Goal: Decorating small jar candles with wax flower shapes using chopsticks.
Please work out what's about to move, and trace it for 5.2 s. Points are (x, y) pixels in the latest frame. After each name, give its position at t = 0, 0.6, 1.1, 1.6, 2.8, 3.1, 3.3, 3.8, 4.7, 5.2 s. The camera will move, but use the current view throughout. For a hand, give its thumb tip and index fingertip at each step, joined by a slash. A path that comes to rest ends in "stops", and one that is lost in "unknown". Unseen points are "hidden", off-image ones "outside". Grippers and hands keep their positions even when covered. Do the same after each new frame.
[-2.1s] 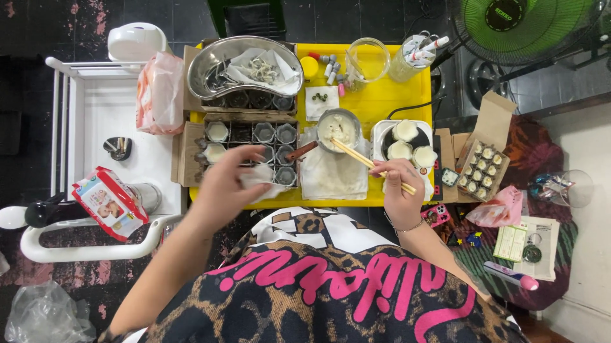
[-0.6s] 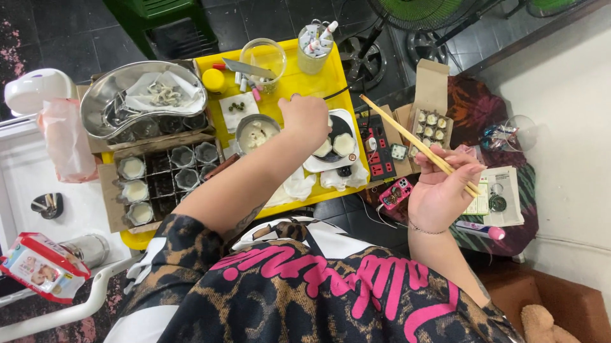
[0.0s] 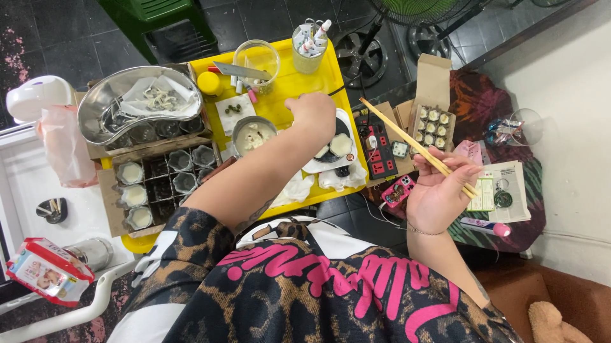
wooden chopsticks: (419, 149) (420, 147) (396, 143) (383, 144) (266, 196) (266, 195) (266, 195) (257, 197) stops
left hand: (318, 127)/(320, 117) (314, 125)/(309, 111) (259, 182)/(254, 176) (249, 184)/(249, 177) (258, 202)/(241, 187) (259, 201)/(242, 187) (259, 200)/(243, 186) (259, 200)/(243, 186) (249, 204)/(244, 186) (250, 203)/(245, 188)
right hand: (478, 169)/(451, 162) (479, 168)/(453, 162) (454, 157)/(428, 152) (440, 155)/(415, 150) (270, 191)/(270, 188) (268, 188)/(267, 186) (266, 188)/(267, 186) (251, 194)/(254, 191) (248, 194)/(250, 191) (246, 196)/(247, 192)

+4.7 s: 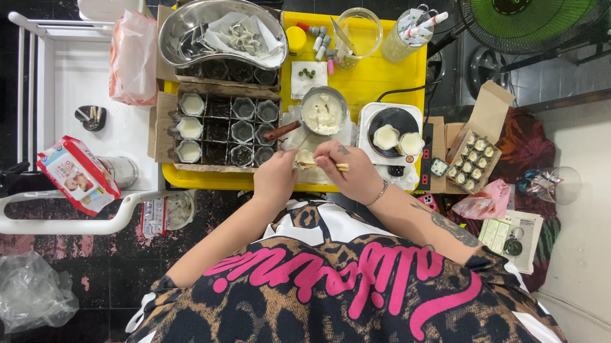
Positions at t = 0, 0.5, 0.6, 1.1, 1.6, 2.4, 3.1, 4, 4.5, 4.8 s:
left hand: (295, 171)/(296, 151) (295, 170)/(296, 153) (295, 170)/(296, 152) (302, 171)/(297, 153) (306, 172)/(298, 152) (303, 172)/(297, 156) (309, 173)/(296, 153) stops
right hand: (318, 160)/(318, 157) (314, 161)/(315, 158) (313, 161)/(314, 158) (312, 160)/(313, 154) (319, 159)/(319, 151) (305, 165)/(306, 158) (323, 163)/(324, 160) (314, 170)/(313, 166) (316, 170)/(315, 164) (311, 172)/(311, 167)

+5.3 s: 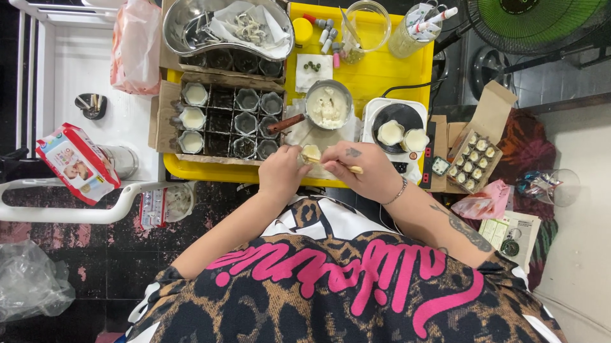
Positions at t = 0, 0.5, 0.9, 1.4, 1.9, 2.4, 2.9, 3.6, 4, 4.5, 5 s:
right hand: (325, 165)/(325, 161) (323, 165)/(322, 161) (325, 165)/(326, 159) (318, 162)/(320, 158) (316, 163)/(318, 157) (314, 164)/(317, 157) (317, 171)/(321, 157) (312, 168)/(314, 157) (318, 162)/(319, 152) (320, 164)/(321, 155) (338, 159)/(338, 152)

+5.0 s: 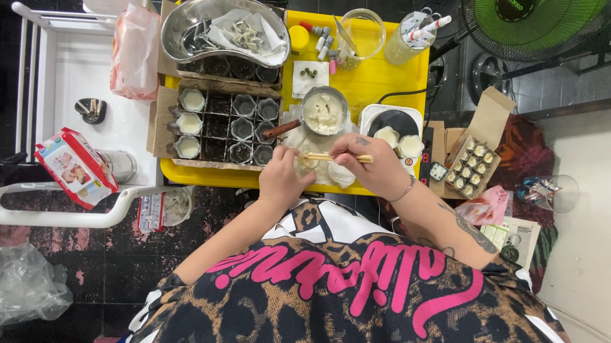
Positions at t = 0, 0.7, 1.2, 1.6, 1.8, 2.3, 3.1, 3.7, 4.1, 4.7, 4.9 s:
wooden chopsticks: (337, 157) (366, 139) (347, 121) (355, 125) (361, 128) (365, 134) (369, 137) (357, 149) (359, 148) (368, 150) (362, 146)
small faceted glass candle jar: (306, 160) (305, 130) (300, 108) (306, 110) (311, 112) (316, 114) stops
left hand: (313, 172)/(298, 155) (311, 144)/(299, 118) (301, 125)/(292, 101) (304, 125)/(302, 99) (305, 126)/(309, 102) (309, 125)/(313, 100) (309, 131)/(321, 103) (309, 130)/(321, 102) (307, 130)/(317, 106) stops
right hand: (334, 160)/(334, 153) (380, 136)/(368, 137) (355, 121)/(346, 120) (371, 126)/(360, 121) (384, 126)/(371, 122) (388, 134)/(376, 131) (395, 138)/(382, 136) (383, 154)/(375, 149) (369, 151)/(369, 144) (389, 148)/(385, 141) (369, 151)/(368, 142)

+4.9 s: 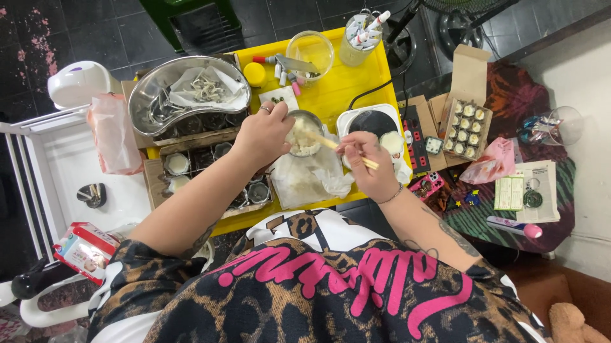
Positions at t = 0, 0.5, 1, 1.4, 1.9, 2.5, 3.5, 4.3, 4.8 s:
left hand: (288, 148)/(287, 125) (284, 147)/(289, 124) (286, 145)/(290, 123) (287, 146)/(291, 123) (285, 145)/(291, 123) (284, 144)/(293, 122) (283, 142)/(284, 124) (288, 140)/(279, 114) (283, 143)/(274, 118)
right hand: (346, 151)/(343, 143) (352, 133)/(347, 128) (348, 132)/(345, 123) (347, 135)/(349, 120) (357, 127)/(358, 118) (351, 128)/(352, 122) (346, 135)/(346, 124) (350, 135)/(349, 125) (372, 137)/(373, 126)

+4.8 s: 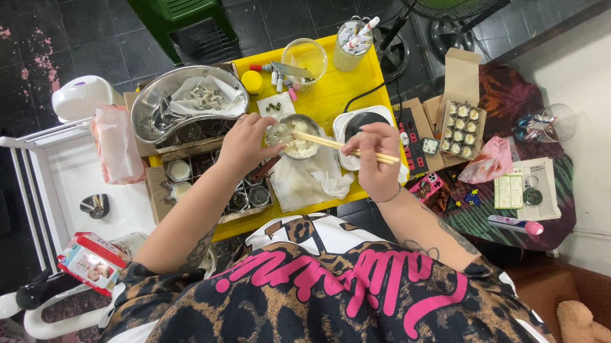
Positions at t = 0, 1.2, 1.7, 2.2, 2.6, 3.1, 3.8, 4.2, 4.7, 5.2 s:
wooden chopsticks: (344, 148) (335, 149) (342, 156) (354, 173) (365, 173) (367, 172) (366, 172) (356, 179) stops
small faceted glass candle jar: (278, 136) (286, 144) (294, 169) (334, 120) (384, 113) (379, 120) (381, 122) (377, 117) stops
left hand: (282, 148)/(273, 124) (290, 157)/(279, 132) (300, 182)/(291, 157) (345, 135)/(336, 106) (396, 124)/(399, 99) (391, 130)/(397, 110) (381, 125)/(390, 108) (370, 154)/(366, 129) stops
right hand: (369, 139)/(369, 129) (339, 148)/(338, 137) (355, 158)/(342, 152) (364, 187)/(354, 184) (366, 198)/(361, 191) (368, 196)/(362, 189) (368, 196)/(362, 190) (352, 202)/(350, 193) stops

